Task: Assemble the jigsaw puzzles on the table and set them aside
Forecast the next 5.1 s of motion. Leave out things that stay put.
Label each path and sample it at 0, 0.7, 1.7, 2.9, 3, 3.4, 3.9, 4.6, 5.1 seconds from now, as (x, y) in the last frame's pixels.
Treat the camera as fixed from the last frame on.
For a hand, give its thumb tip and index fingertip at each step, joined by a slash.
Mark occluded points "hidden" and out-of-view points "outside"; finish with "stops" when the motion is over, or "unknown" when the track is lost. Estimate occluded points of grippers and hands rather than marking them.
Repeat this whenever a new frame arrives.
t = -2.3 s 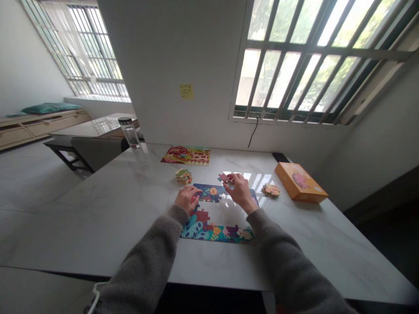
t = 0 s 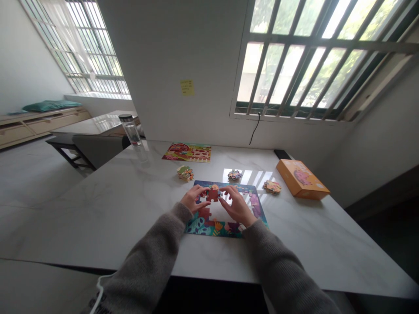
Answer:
reddish-brown puzzle piece: (213, 194) (218, 209) (214, 212) (205, 200) stops
left hand: (211, 202)/(211, 190) (204, 200)/(206, 197) (204, 202)/(205, 198) (197, 195)/(199, 196) (197, 196)/(201, 195) (200, 201)/(203, 196) stops
right hand: (220, 198)/(219, 193) (223, 215)/(219, 211) (217, 209)/(211, 206) (206, 194)/(204, 194) (208, 195)/(205, 193) (212, 205)/(211, 199) (213, 207)/(212, 203) (212, 202)/(213, 202) (212, 203)/(213, 204)

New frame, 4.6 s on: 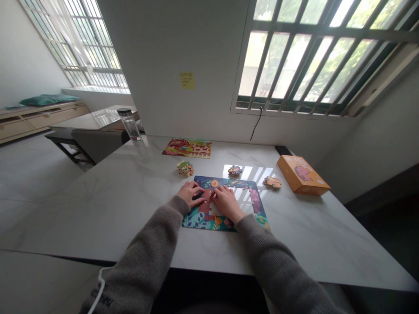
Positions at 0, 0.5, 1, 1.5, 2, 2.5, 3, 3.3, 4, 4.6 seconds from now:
dark blue puzzle piece with peach figure: (235, 169) (235, 169) (235, 169) (235, 169) (235, 169) (234, 170) (215, 182) (212, 186) (212, 190) (214, 192)
left hand: (204, 199)/(204, 192) (202, 198)/(203, 193) (203, 199)/(203, 193) (203, 198)/(203, 194) (201, 191)/(204, 190) (204, 195)/(207, 194) (208, 187)/(207, 186) (210, 189)/(207, 189) (212, 199)/(213, 183) (209, 198)/(212, 190)
right hand: (212, 197)/(213, 197) (212, 198)/(212, 199) (212, 198)/(212, 197) (211, 202)/(209, 201) (224, 187)/(221, 184) (236, 172)/(238, 170) (217, 185)/(219, 176) (211, 193)/(213, 180) (215, 190)/(218, 196) (218, 199)/(215, 188)

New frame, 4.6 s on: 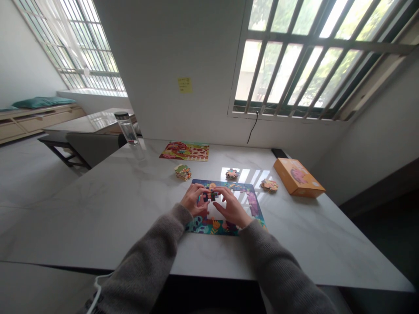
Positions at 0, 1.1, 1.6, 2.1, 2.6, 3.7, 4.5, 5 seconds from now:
dark blue puzzle piece with peach figure: (212, 195) (228, 196) (223, 194) stops
left hand: (206, 201)/(210, 193) (218, 203)/(222, 196) (217, 199)/(220, 193) (219, 202)/(224, 194) (219, 203)/(225, 197) (218, 203)/(224, 194) (217, 198)/(221, 195) (215, 192)/(219, 191)
right hand: (215, 202)/(212, 191) (232, 199)/(229, 197) (229, 198)/(225, 193) (228, 197)/(224, 194) (230, 197)/(228, 192) (236, 176)/(233, 176) (236, 177)/(234, 175) (236, 175)/(235, 169)

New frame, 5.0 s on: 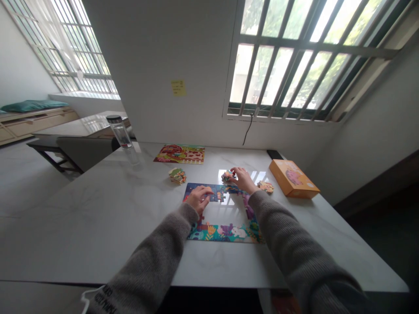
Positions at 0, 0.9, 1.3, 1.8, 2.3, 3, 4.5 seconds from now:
orange and teal puzzle piece: (228, 175) (212, 191) (214, 196) (216, 199) (216, 201) (211, 211) (209, 218)
left hand: (209, 196)/(214, 195) (210, 190)/(208, 189) (213, 194)/(211, 193) (213, 199)/(213, 190) (211, 210)/(216, 196) (198, 201)/(202, 203) (206, 221)/(207, 218)
right hand: (231, 178)/(230, 172) (219, 196)/(215, 191) (222, 199)/(218, 199) (223, 201)/(220, 202) (224, 204)/(220, 201) (213, 218)/(211, 212) (212, 223)/(209, 220)

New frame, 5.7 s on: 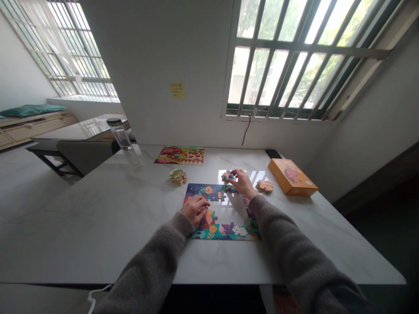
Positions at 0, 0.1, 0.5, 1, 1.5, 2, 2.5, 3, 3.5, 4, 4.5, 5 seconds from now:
navy and maroon puzzle piece: (228, 176) (226, 179) (214, 198) (213, 203) (214, 199) (213, 202) (212, 205) stops
left hand: (206, 207)/(210, 207) (206, 204)/(209, 202) (208, 199)/(205, 200) (210, 201)/(206, 204) (210, 201)/(206, 206) (208, 210)/(211, 195) (206, 210)/(209, 202) (197, 206)/(202, 207) (199, 209)/(206, 207) (203, 212)/(210, 207) (204, 213)/(208, 209) (206, 208)/(210, 208)
right hand: (229, 179)/(230, 175) (226, 184)/(227, 178) (214, 207)/(215, 194) (219, 201)/(216, 195) (215, 207)/(214, 196) (215, 210)/(215, 190) (215, 211)/(210, 202) (214, 211)/(210, 206) (214, 211)/(209, 206) (216, 210)/(210, 206) (216, 210)/(210, 207) (217, 213)/(211, 209)

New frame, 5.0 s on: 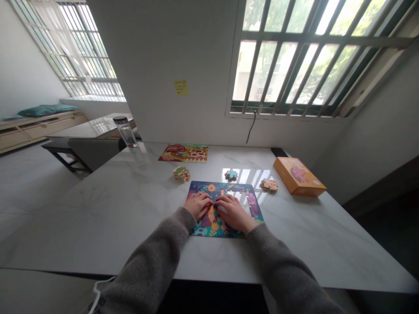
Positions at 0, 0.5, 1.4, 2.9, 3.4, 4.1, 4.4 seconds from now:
light blue puzzle piece: (231, 174) (231, 174) (230, 175) (229, 208) (226, 219) stops
left hand: (209, 206)/(213, 205) (209, 208)/(214, 205) (207, 205)/(212, 204) (215, 211)/(218, 205) (214, 226)/(218, 224) stops
right hand: (220, 211)/(214, 206) (231, 192)/(228, 188) (231, 177)/(233, 174) (230, 214)/(225, 206) (230, 225)/(225, 220) (233, 219)/(226, 210) (231, 218)/(226, 212)

